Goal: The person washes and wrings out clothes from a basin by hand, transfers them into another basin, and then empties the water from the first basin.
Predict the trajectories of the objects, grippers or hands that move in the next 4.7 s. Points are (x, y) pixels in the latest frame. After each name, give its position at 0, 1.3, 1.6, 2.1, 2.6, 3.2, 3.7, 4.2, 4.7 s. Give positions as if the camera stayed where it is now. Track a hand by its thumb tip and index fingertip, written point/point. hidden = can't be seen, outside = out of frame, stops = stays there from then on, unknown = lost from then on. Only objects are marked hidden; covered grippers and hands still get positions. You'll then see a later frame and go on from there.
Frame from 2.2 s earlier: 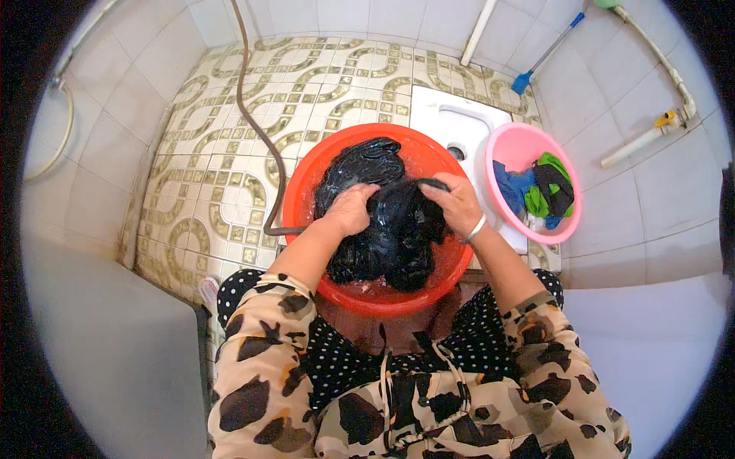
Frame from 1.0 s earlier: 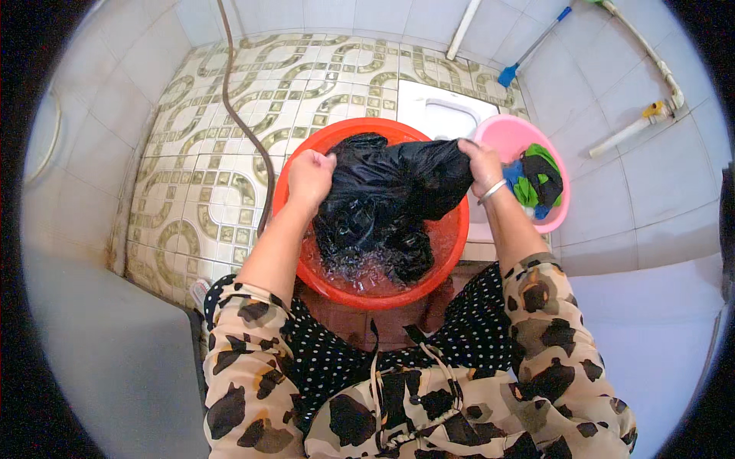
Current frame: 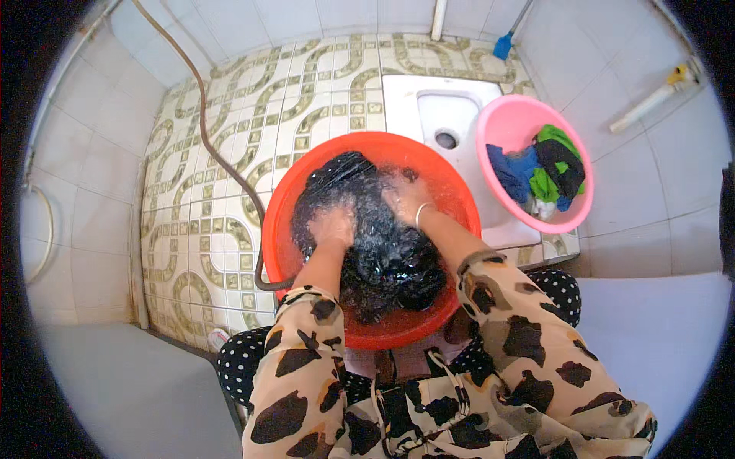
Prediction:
black shorts: (373, 224) (375, 225) (374, 222) (365, 219) (365, 223) (364, 239) (375, 225) (367, 219) (363, 233)
left hand: (352, 206)/(343, 206) (366, 247)/(352, 208) (374, 242)/(358, 202) (347, 227)/(319, 227) (309, 214)/(325, 204) (336, 196)/(356, 194) (377, 240)/(368, 205) (340, 222)/(344, 201) (299, 212)/(337, 202)
right hand: (386, 200)/(384, 179) (390, 222)/(395, 187) (392, 220)/(396, 190) (389, 228)/(396, 187) (412, 196)/(398, 182) (352, 178)/(355, 186) (388, 219)/(395, 192) (392, 235)/(401, 194) (311, 291)/(307, 269)

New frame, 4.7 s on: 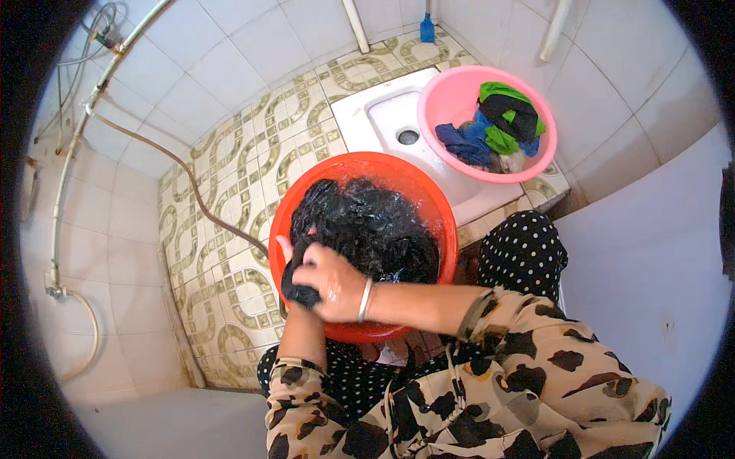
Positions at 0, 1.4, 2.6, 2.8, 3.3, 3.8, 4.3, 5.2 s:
black shorts: (339, 243) (370, 233) (365, 234) (351, 206) (357, 232) (365, 232) (371, 224) (328, 176)
left hand: (288, 243)/(313, 226) (343, 263)/(332, 242) (377, 259)/(356, 252) (360, 248)/(361, 242) (332, 244)/(320, 231) (363, 264)/(346, 233) (357, 260)/(347, 235) (258, 193)/(265, 179)
right hand: (309, 301)/(300, 284) (347, 221)/(346, 213) (357, 190)/(354, 184) (344, 153)/(334, 157) (387, 194)/(389, 165) (382, 236)/(371, 196) (401, 217)/(386, 193) (333, 8)/(319, 15)

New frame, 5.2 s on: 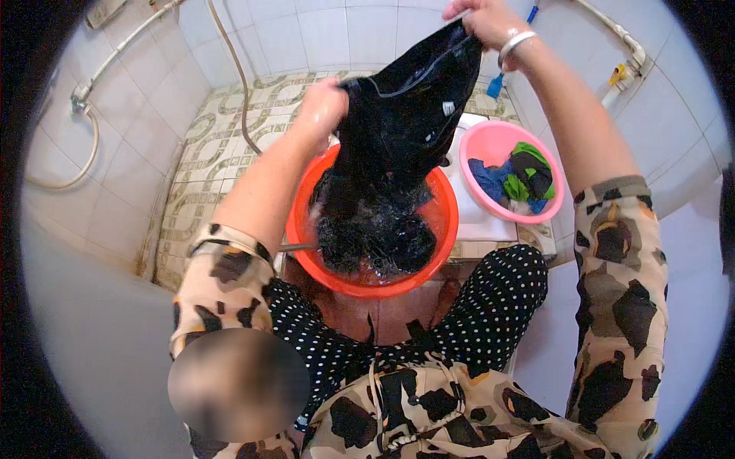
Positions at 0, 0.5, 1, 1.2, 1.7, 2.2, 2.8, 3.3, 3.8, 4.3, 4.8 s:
black shorts: (402, 120) (385, 142) (384, 213) (382, 212) (380, 215) (377, 215) (364, 89) (371, 107) (382, 210) (387, 205) (385, 139)
left hand: (345, 103)/(354, 99) (367, 105)/(363, 99) (371, 221)/(369, 197) (373, 225)/(367, 199) (361, 224)/(353, 206) (331, 218)/(313, 203) (269, 6)/(283, 2) (279, 59)/(291, 39) (357, 215)/(364, 185) (354, 201)/(366, 198) (399, 115)/(393, 96)
right hand: (463, 21)/(452, 21) (449, 64)/(439, 70) (394, 213)/(396, 189) (394, 213)/(395, 192) (398, 211)/(395, 182) (439, 183)/(432, 174) outside (452, 28)/(444, 16) (406, 216)/(409, 177) (416, 200)/(402, 184) (382, 89)/(372, 80)

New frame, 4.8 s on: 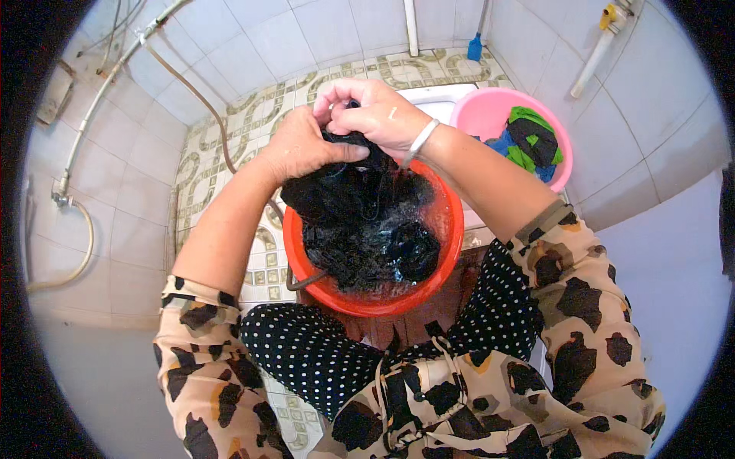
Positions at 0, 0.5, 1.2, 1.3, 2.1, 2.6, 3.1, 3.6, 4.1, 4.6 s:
black shorts: (350, 178) (327, 110) (315, 157) (322, 155) (340, 172) (376, 224) (380, 230) (361, 211) (387, 217) (385, 212)
left hand: (358, 148)/(349, 122) outside (253, 201)/(261, 207) (278, 204)/(289, 214) (305, 160)/(336, 140) (374, 244)/(390, 245) (393, 256)/(395, 246) (310, 241)/(374, 226) (403, 224)/(402, 220) (400, 226)/(377, 205)
right hand: (331, 126)/(318, 116) (382, 223)/(376, 149) (342, 111)/(325, 78) (331, 116)/(307, 83) (420, 182)/(412, 162) (388, 154)/(373, 160) (359, 203)/(354, 166) (385, 150)/(362, 153) (357, 183)/(360, 174) (356, 182)/(368, 153)

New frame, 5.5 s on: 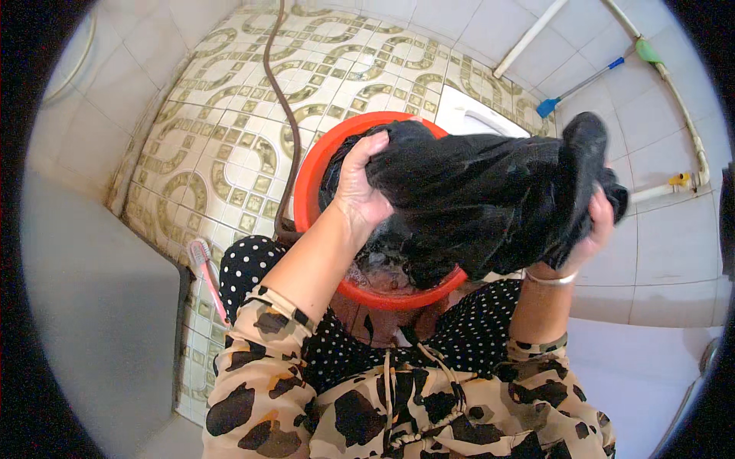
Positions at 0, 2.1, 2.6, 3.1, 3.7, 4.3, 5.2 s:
black shorts: (488, 201) (420, 178) (428, 217) (412, 238) (441, 191) (581, 167) (536, 210)
left hand: (375, 128)/(417, 127) (386, 122)/(376, 112) (513, 293)/(501, 291) (491, 302)/(484, 294) (456, 275)/(460, 272) (404, 166)/(408, 169) (335, 106)/(336, 107)
right hand: (586, 198)/(582, 160) (472, 157)/(441, 152) (409, 165)/(405, 171) (371, 203)/(378, 196) (437, 145)/(438, 151) (631, 183)/(626, 176) (360, 259)/(341, 203)

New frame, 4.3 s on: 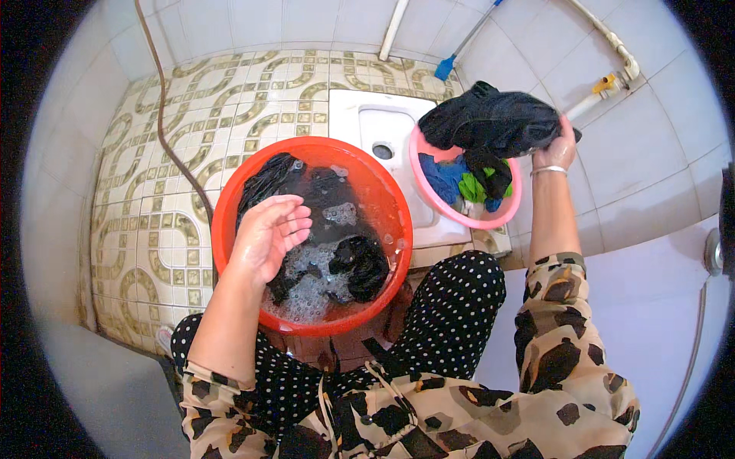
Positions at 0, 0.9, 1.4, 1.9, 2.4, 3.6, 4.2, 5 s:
black shorts: (494, 120) (467, 177) stops
black ribbed garment: (268, 181) (268, 181) (291, 199) (302, 133) (309, 129) (367, 88) (346, 162) (339, 194)
dark bunched garment: (359, 266) (359, 266) (359, 266) (340, 264) (340, 264) (295, 254) (280, 243) (273, 223)
left hand: (290, 201)/(299, 199) (213, 168)/(218, 167) (279, 244)/(271, 234) (273, 250)/(274, 249) (280, 231)/(282, 231) (249, 222)/(252, 218) (295, 245)/(292, 226) (333, 214)/(326, 194)
right hand: (558, 116)/(550, 110) (298, 294)/(260, 251) (317, 209)/(309, 200) (307, 58)/(278, 56) (340, 55)/(318, 48) outside (370, 116)/(352, 104) (364, 208)/(357, 194)

